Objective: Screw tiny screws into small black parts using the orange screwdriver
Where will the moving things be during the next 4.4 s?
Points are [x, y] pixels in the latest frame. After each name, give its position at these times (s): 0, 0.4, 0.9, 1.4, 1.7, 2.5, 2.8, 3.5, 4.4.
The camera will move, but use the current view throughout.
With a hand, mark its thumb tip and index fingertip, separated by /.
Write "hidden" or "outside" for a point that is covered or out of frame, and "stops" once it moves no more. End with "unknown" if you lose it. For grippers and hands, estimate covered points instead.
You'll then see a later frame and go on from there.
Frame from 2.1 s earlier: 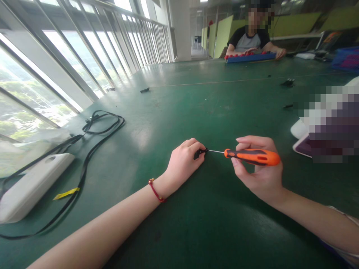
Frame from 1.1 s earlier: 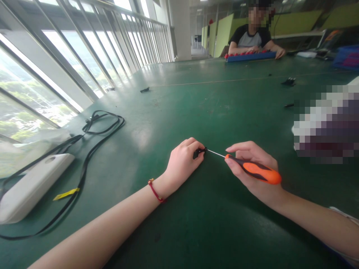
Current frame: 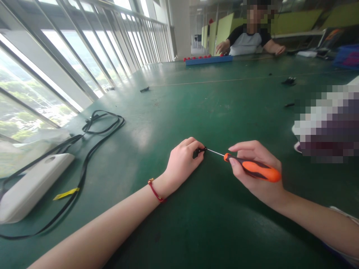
orange and black screwdriver: [247, 166] [246, 161] [240, 160] [237, 150] [237, 151] [234, 157] [231, 156] [233, 156] [237, 155]
small black plastic part: [199, 151] [198, 151] [190, 145] [196, 152] [199, 155] [188, 142] [189, 144] [190, 144] [192, 146]
left hand: [200, 152]/[204, 151] [200, 152]/[204, 151] [195, 147]/[194, 142] [201, 151]/[205, 146] [205, 156]/[204, 155] [190, 142]/[192, 141] [191, 144]/[194, 144] [192, 145]/[195, 145] [192, 147]/[197, 145]
right hand: [230, 161]/[231, 154] [231, 159]/[234, 148] [228, 159]/[226, 155] [229, 157]/[230, 143] [229, 157]/[230, 144] [226, 161]/[225, 156] [225, 160]/[223, 155] [225, 157]/[223, 153] [230, 155]/[231, 146]

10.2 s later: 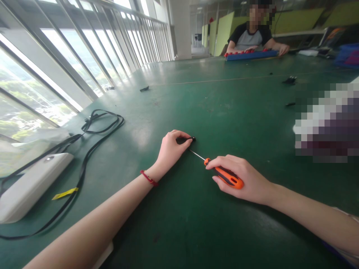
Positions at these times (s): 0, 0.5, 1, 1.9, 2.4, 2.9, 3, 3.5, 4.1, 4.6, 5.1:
orange and black screwdriver: [220, 171] [219, 171] [219, 170] [223, 168] [225, 165] [229, 157] [231, 153] [229, 152] [229, 151] [226, 152] [225, 153]
small black plastic part: [187, 140] [187, 140] [188, 140] [188, 140] [188, 141] [192, 139] [201, 142] [215, 154] [192, 145] [166, 123] [118, 136]
left hand: [190, 140]/[190, 140] [192, 138]/[191, 140] [191, 137]/[190, 140] [192, 141]/[193, 140] [193, 139]/[194, 140] [195, 139]/[196, 139] [202, 145]/[204, 143] [216, 158]/[216, 152] [195, 146]/[196, 147] [172, 129]/[172, 129] [122, 137]/[117, 136]
right hand: [215, 180]/[208, 172] [214, 180]/[207, 171] [214, 180]/[206, 171] [216, 175]/[210, 168] [217, 171]/[213, 165] [221, 162]/[217, 157] [222, 158]/[218, 153] [220, 159]/[217, 155] [221, 157]/[218, 153] [220, 159]/[216, 155] [219, 160]/[215, 156]

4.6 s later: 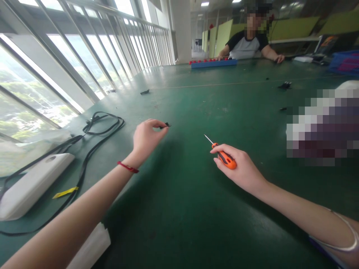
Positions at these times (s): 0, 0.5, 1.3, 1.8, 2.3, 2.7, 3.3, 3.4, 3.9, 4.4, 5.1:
orange and black screwdriver: [222, 154] [221, 155] [220, 155] [220, 156] [220, 156] [221, 156] [226, 157] [227, 156] [228, 153] [229, 158] [232, 153]
small black plastic part: [165, 126] [118, 137] [117, 138] [117, 138] [148, 131] [201, 144] [188, 144] [188, 144] [189, 145] stops
left hand: [171, 132]/[171, 131] [122, 139]/[118, 138] [118, 139]/[115, 138] [118, 139]/[115, 138] [149, 135]/[146, 134] [204, 147]/[203, 146] [189, 144]/[193, 143] [189, 145]/[194, 143] [190, 146]/[195, 144] [191, 147]/[196, 145] [193, 148]/[198, 146]
right hand: [216, 160]/[212, 156] [215, 161]/[211, 157] [214, 162]/[210, 158] [215, 162]/[211, 158] [211, 161]/[209, 158] [213, 159]/[208, 153] [221, 160]/[220, 155] [221, 160]/[220, 155] [223, 156]/[225, 145] [222, 157]/[226, 142] [225, 158]/[228, 142]

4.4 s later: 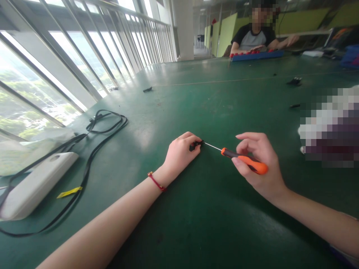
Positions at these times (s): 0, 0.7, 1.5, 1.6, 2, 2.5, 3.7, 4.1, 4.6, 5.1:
right hand: [232, 157]/[237, 142] [235, 159]/[240, 142] [235, 160]/[240, 143] [232, 160]/[235, 149] [232, 160]/[235, 152] [233, 162]/[235, 152] [234, 162]/[237, 149] [234, 161]/[238, 149] [233, 160]/[237, 145] [232, 160]/[235, 153]

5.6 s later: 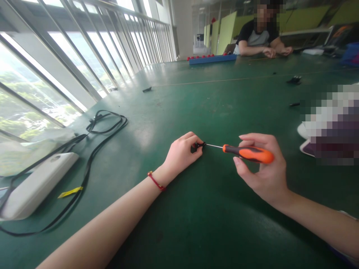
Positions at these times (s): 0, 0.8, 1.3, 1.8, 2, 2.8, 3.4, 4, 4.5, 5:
orange and black screwdriver: [243, 152] [243, 161] [243, 161] [243, 152] [244, 160] [242, 157] [243, 161] [244, 156] [243, 161] [241, 153]
right hand: [234, 158]/[239, 143] [232, 158]/[237, 144] [233, 159]/[232, 155] [235, 157]/[238, 144] [233, 157]/[235, 149] [233, 158]/[236, 145] [231, 159]/[233, 150] [234, 159]/[237, 143] [231, 159]/[232, 152] [233, 159]/[236, 144]

